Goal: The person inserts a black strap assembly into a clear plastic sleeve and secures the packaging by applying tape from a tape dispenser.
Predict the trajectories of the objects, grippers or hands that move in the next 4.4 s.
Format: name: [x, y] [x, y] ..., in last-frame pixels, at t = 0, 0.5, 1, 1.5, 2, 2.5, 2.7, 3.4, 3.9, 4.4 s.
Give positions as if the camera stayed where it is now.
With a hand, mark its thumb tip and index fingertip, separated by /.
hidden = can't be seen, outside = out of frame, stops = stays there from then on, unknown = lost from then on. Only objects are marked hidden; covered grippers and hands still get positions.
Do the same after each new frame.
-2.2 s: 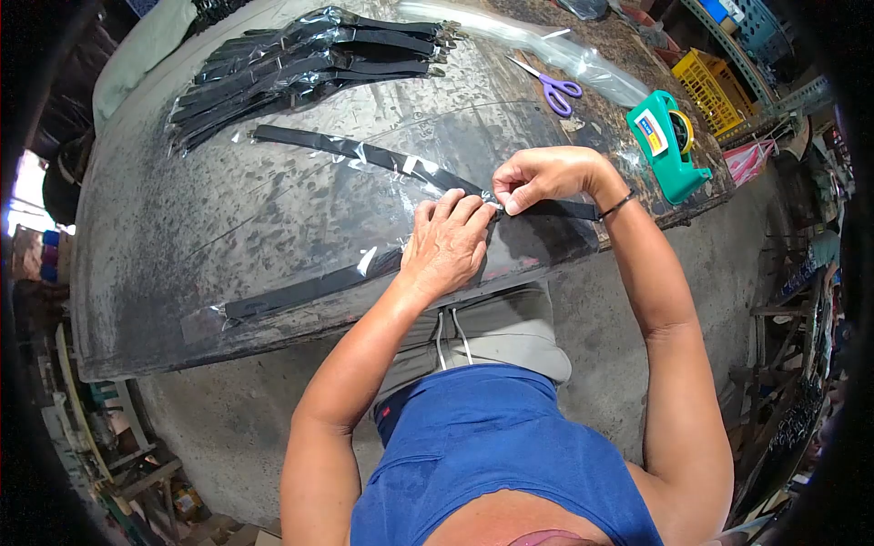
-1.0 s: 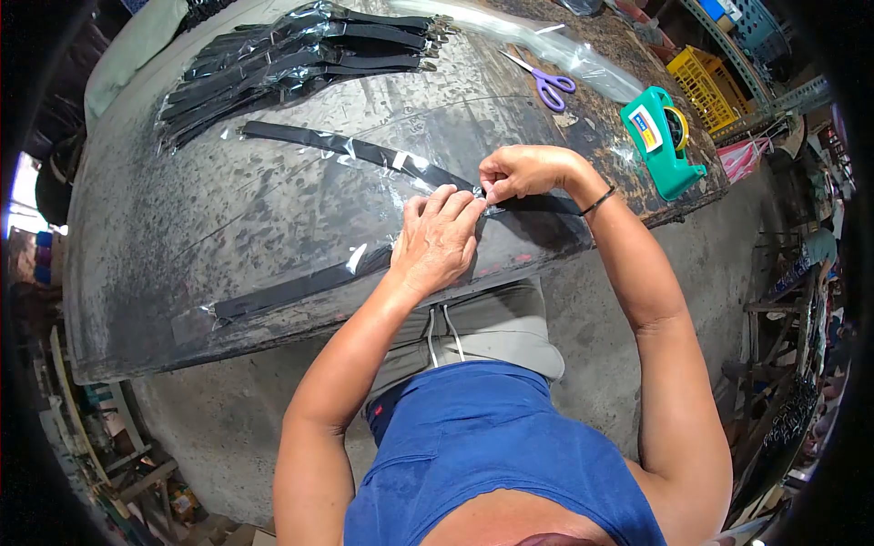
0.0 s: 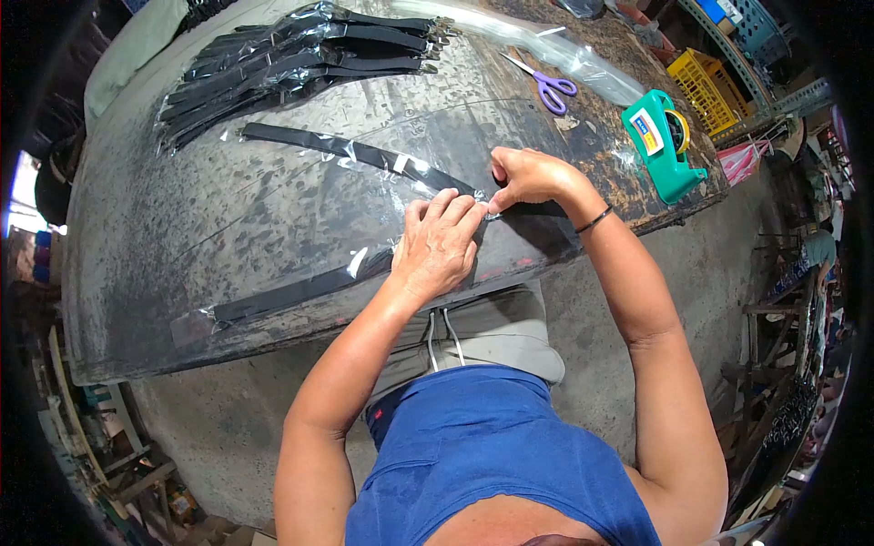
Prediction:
black Y-shaped strap assembly in clear plastic sleeves: [466, 190] [466, 191] [475, 193] [470, 192] [472, 194] [496, 206] [499, 206] [498, 205] [475, 205] [475, 205]
left hand: [467, 242]/[483, 206] [469, 241]/[481, 206] [465, 241]/[484, 206] [464, 240]/[483, 206] [466, 241]/[484, 207] [493, 245]/[491, 204] [495, 246]/[492, 201] [498, 250]/[493, 204] outside/[475, 527] outside/[405, 542]
right hand: [497, 204]/[505, 179] [497, 245]/[494, 203] [494, 231]/[496, 191] [494, 221]/[494, 201] [499, 256]/[496, 209] [517, 238]/[523, 197] [516, 239]/[522, 203] [513, 245]/[514, 208] [590, 236]/[591, 219] [721, 181]/[715, 178]

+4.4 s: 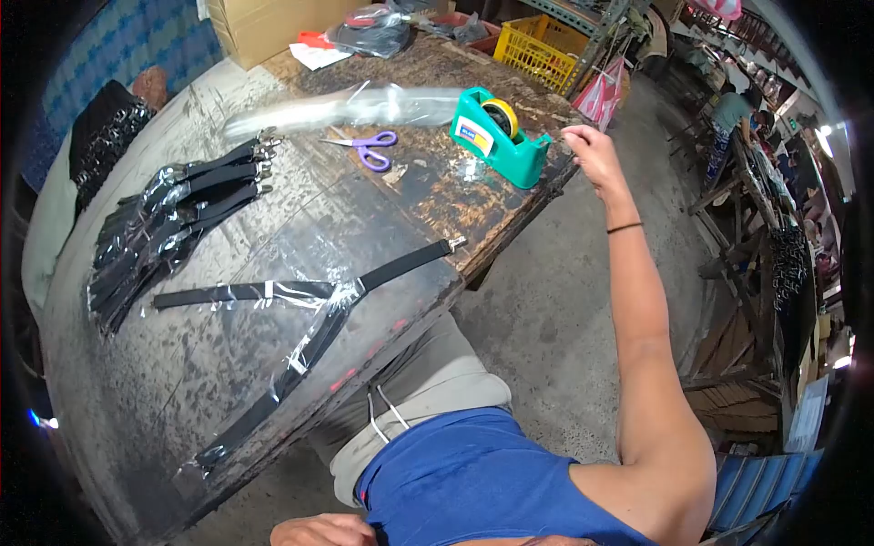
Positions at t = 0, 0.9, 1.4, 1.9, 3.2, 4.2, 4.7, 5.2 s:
small piece of clear tape: hidden [548, 139] [549, 137] [548, 142] [362, 319] [334, 292] stops
left hand: outside [377, 505]/[368, 462] [372, 471]/[362, 437] [377, 458]/[363, 428] [342, 336]/[345, 336] [352, 337]/[326, 304] stops
right hand: [566, 135]/[561, 135] [546, 143]/[549, 135] [550, 140]/[550, 130] [543, 149]/[549, 132] [377, 318]/[370, 312] [337, 290]/[347, 282] [341, 294]/[346, 286] [341, 301]/[347, 288]

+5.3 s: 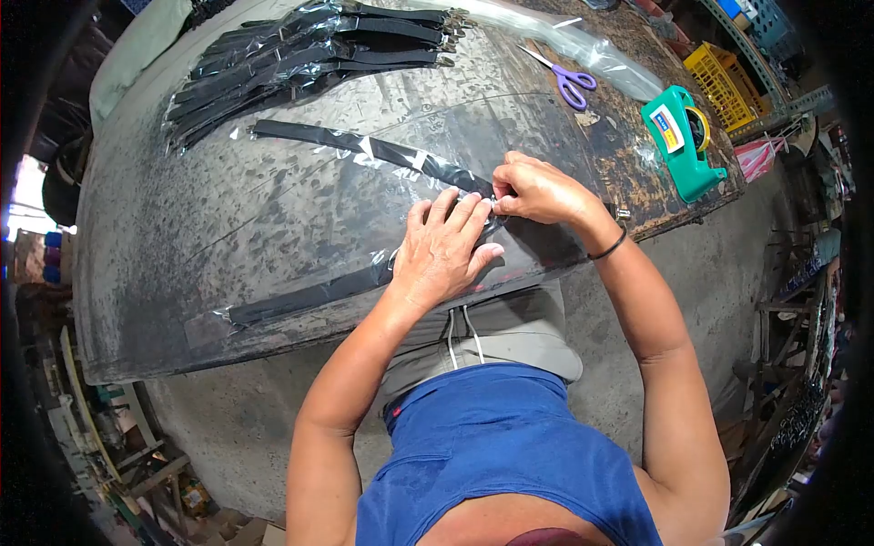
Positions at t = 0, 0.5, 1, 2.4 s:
black Y-shaped strap assembly in clear plastic sleeves: [482, 190] [484, 189] [500, 202] [504, 206]
left hand: [497, 252]/[485, 203] [496, 252]/[485, 204] [498, 253]/[487, 200] [538, 118]/[503, 81]
right hand: [496, 208]/[508, 197] [497, 200]/[511, 176] [546, 180]/[554, 171] [556, 219]/[566, 201]

